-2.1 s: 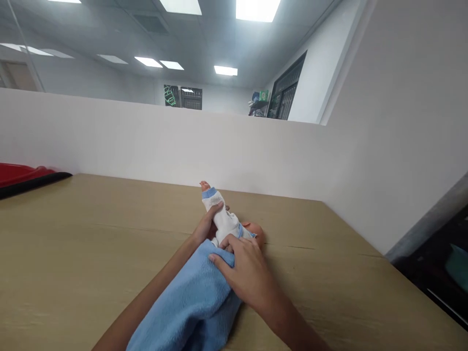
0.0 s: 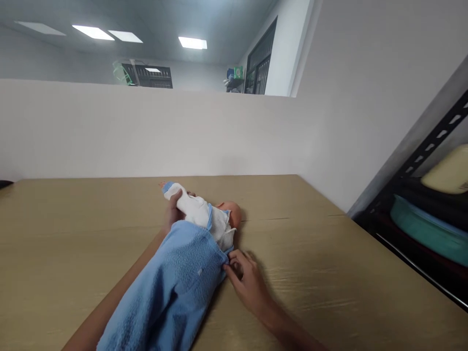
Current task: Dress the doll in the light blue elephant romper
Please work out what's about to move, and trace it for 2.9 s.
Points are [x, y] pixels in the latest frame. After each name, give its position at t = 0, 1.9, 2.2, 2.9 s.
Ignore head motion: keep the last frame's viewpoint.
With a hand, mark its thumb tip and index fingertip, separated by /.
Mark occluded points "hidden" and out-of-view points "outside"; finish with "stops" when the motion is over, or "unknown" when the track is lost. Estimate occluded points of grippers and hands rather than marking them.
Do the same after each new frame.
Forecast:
baby doll in light blue elephant romper: [190, 252] [248, 279] [246, 282] [245, 286]
left hand: [186, 190]/[190, 195] [212, 247]/[212, 245] [208, 259]/[206, 257] [194, 302]/[189, 289]

